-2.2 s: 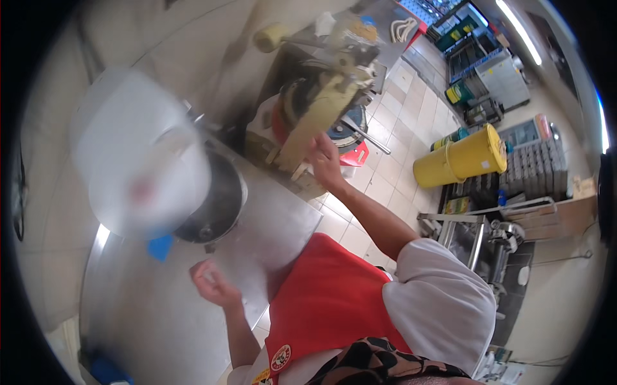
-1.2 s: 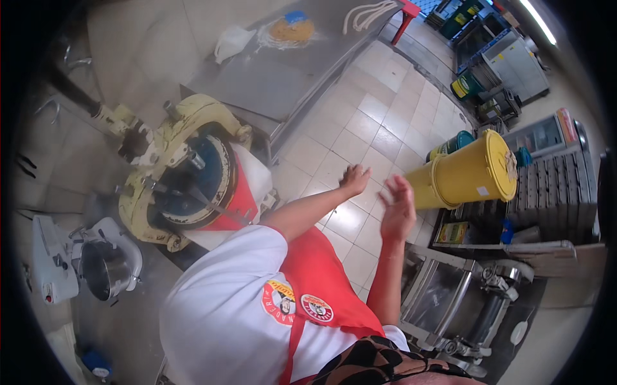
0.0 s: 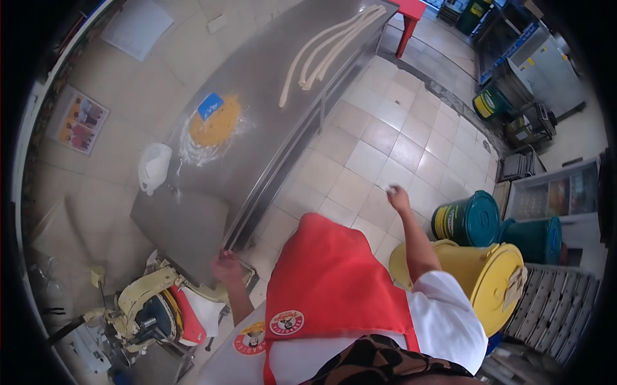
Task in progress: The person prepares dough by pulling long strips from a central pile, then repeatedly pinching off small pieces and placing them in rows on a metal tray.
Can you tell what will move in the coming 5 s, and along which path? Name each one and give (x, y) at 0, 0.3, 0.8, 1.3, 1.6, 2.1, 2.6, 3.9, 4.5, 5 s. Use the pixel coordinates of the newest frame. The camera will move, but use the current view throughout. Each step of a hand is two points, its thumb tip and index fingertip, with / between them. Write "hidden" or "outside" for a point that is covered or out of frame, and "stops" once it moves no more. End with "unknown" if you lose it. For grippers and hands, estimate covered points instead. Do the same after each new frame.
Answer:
metal baking tray: (185, 231) (211, 178) (339, 8) outside outside outside outside outside outside outside
long dough strip: (313, 41) (313, 41) (313, 41) (313, 41) (313, 41) (349, 24) outside (304, 18) stops
long dough strip: (326, 43) (326, 43) (326, 43) (326, 43) (326, 43) (326, 43) (326, 43) (367, 8) (344, 11) (344, 11)
long dough strip: (337, 48) (337, 48) (337, 48) (337, 48) (337, 48) (337, 48) (337, 48) (337, 48) (337, 48) (361, 35)
long dough strip: (343, 49) (343, 49) (343, 49) (343, 49) (343, 49) (343, 49) (343, 49) (343, 49) (343, 49) (364, 36)
left hand: (214, 255)/(217, 247) (246, 200)/(251, 191) (357, 42)/(366, 44) (384, 43)/(381, 44) (358, 16)/(355, 18) (377, 12)/(371, 12) outside (373, 8)/(371, 12) (362, 17)/(358, 18) (381, 20)/(374, 19)
right hand: (388, 191)/(391, 186) (325, 146)/(319, 141) (367, 27)/(364, 29) (432, 15)/(431, 14) (447, 11)/(445, 11) outside outside outside outside outside

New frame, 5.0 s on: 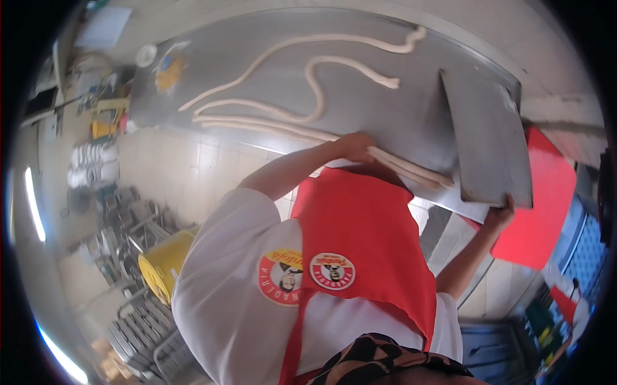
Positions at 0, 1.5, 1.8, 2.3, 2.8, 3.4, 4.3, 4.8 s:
metal baking tray: (487, 138) (459, 123) (459, 123) (459, 123) (459, 123) (459, 123) (460, 142) (449, 156)
long dough strip: (316, 91) (279, 69) (274, 68) (291, 52) stops
long dough strip: (308, 132) (322, 107) (323, 108) (291, 67) (296, 71) stops
long dough strip: (307, 138) (328, 115) (328, 115) (322, 124) (317, 126) (295, 120) (320, 108) (302, 110)
left hand: (368, 160)/(370, 146) (282, 56)/(275, 48) (316, 117)/(306, 115) (277, 67)/(270, 66) (324, 127)/(314, 120) (320, 134)/(324, 120) (383, 128)/(384, 110) (377, 127)/(378, 118)
right hand: (509, 196)/(508, 187) (395, 96)/(401, 82) (396, 67)/(394, 56) (399, 126)/(403, 120) (384, 109)/(389, 98) (377, 138)/(375, 124) (431, 147)/(449, 136) (398, 125)/(393, 128)

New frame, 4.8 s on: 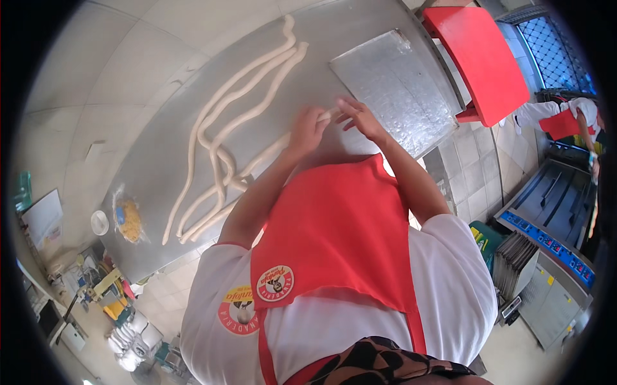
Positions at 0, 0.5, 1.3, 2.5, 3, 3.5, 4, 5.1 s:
long dough strip: (260, 159) (257, 163) (257, 160) (252, 163) (252, 165) (246, 170) (288, 145) (302, 127)
left hand: (328, 121)/(323, 113) (338, 117)/(334, 115) (306, 113)/(295, 118) (304, 111)/(302, 120) (310, 120)/(309, 103) (329, 119)/(326, 121) (301, 119)/(292, 112) (321, 101)/(312, 97)
right hand: (342, 104)/(339, 110) (328, 99)/(334, 102) (336, 65)/(341, 61) (325, 97)/(325, 102) (331, 87)/(338, 92) (326, 104)/(333, 109) (349, 58)/(354, 59) (354, 52)/(359, 56)

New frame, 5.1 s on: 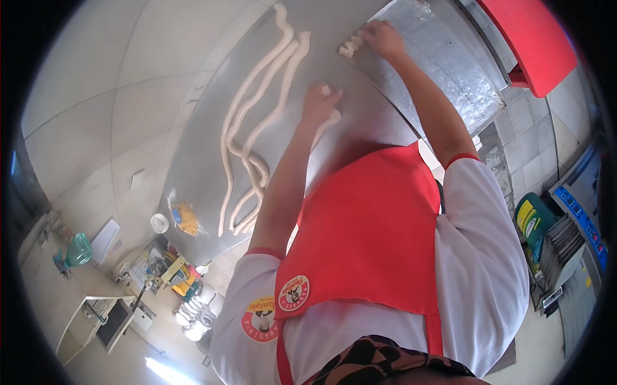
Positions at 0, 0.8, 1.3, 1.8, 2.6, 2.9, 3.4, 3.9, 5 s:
long dough strip: (323, 127) (320, 140) (343, 100) (321, 134) (332, 108) (317, 138) (309, 153) (269, 213) (262, 214)
left hand: (339, 94)/(329, 89) (331, 90)/(328, 98) (346, 101)/(338, 86) (336, 97)/(334, 103) (343, 106)/(339, 96) (338, 100)/(334, 107) (311, 111)/(306, 120) (343, 129)/(337, 110) (332, 128)/(323, 108)
right hand: (361, 31)/(371, 32) (347, 70)/(353, 71) (349, 80)/(355, 79) (334, 91)/(342, 90) (329, 95)/(340, 97) (334, 95)/(341, 95) (404, 43)/(416, 29) (335, 118)/(344, 122) (346, 87)/(353, 86)

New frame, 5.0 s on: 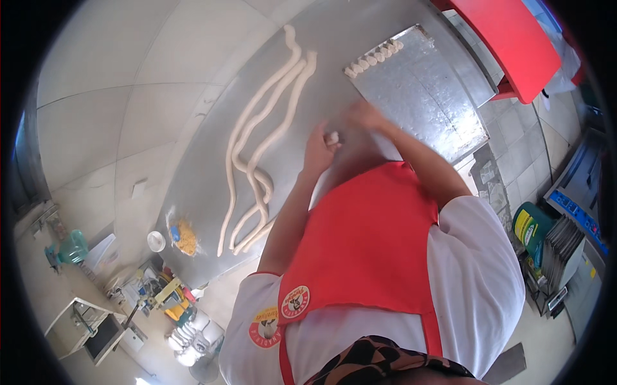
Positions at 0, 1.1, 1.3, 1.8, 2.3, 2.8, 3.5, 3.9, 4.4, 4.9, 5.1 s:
long dough strip: (266, 229) (309, 176) (269, 230) (305, 182) (305, 180) (259, 238) (298, 184) (263, 235) (290, 190) (295, 183) (266, 232)
left hand: (334, 144)/(325, 126) (315, 147)/(309, 130) (333, 145)/(326, 129) (313, 135)/(310, 146) (310, 149)/(302, 138) (332, 139)/(326, 140) (303, 155)/(293, 144) (317, 150)/(313, 142) (284, 149)/(284, 161) (298, 161)/(288, 152) (309, 166)/(301, 152)
right hand: (346, 105)/(352, 105) (366, 65)/(370, 63) (325, 139)/(332, 139) (345, 108)/(346, 105) (366, 73)/(369, 73) (314, 129)/(322, 130) (372, 59)/(374, 57) (301, 140)/(308, 143) (416, 39)/(410, 37) (357, 77)/(358, 74) (297, 159)/(306, 159)

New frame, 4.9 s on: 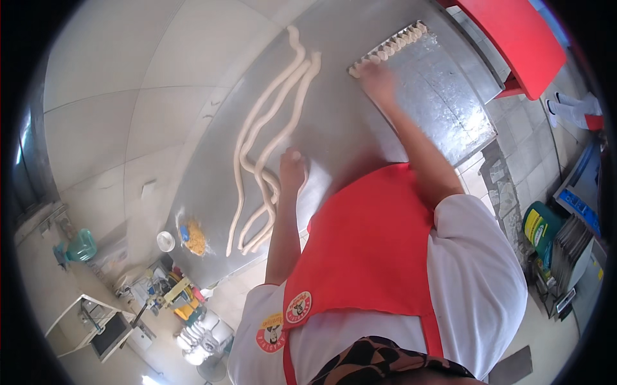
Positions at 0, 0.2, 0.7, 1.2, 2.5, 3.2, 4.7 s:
long dough strip: (304, 179) (272, 227) (273, 222) (270, 228) (333, 166) (329, 159) (322, 164)
left hand: (308, 157)/(298, 147) (318, 162)/(311, 148) (334, 137)/(328, 143) (326, 146)/(315, 133) (351, 128)/(343, 112) (346, 116)/(342, 123) (337, 120)/(331, 126)
right hand: (370, 74)/(371, 71) (306, 154)/(316, 155) (338, 133)/(345, 128) (357, 90)/(369, 83) (354, 109)/(361, 112) (353, 108)/(359, 110) (385, 73)/(386, 71)

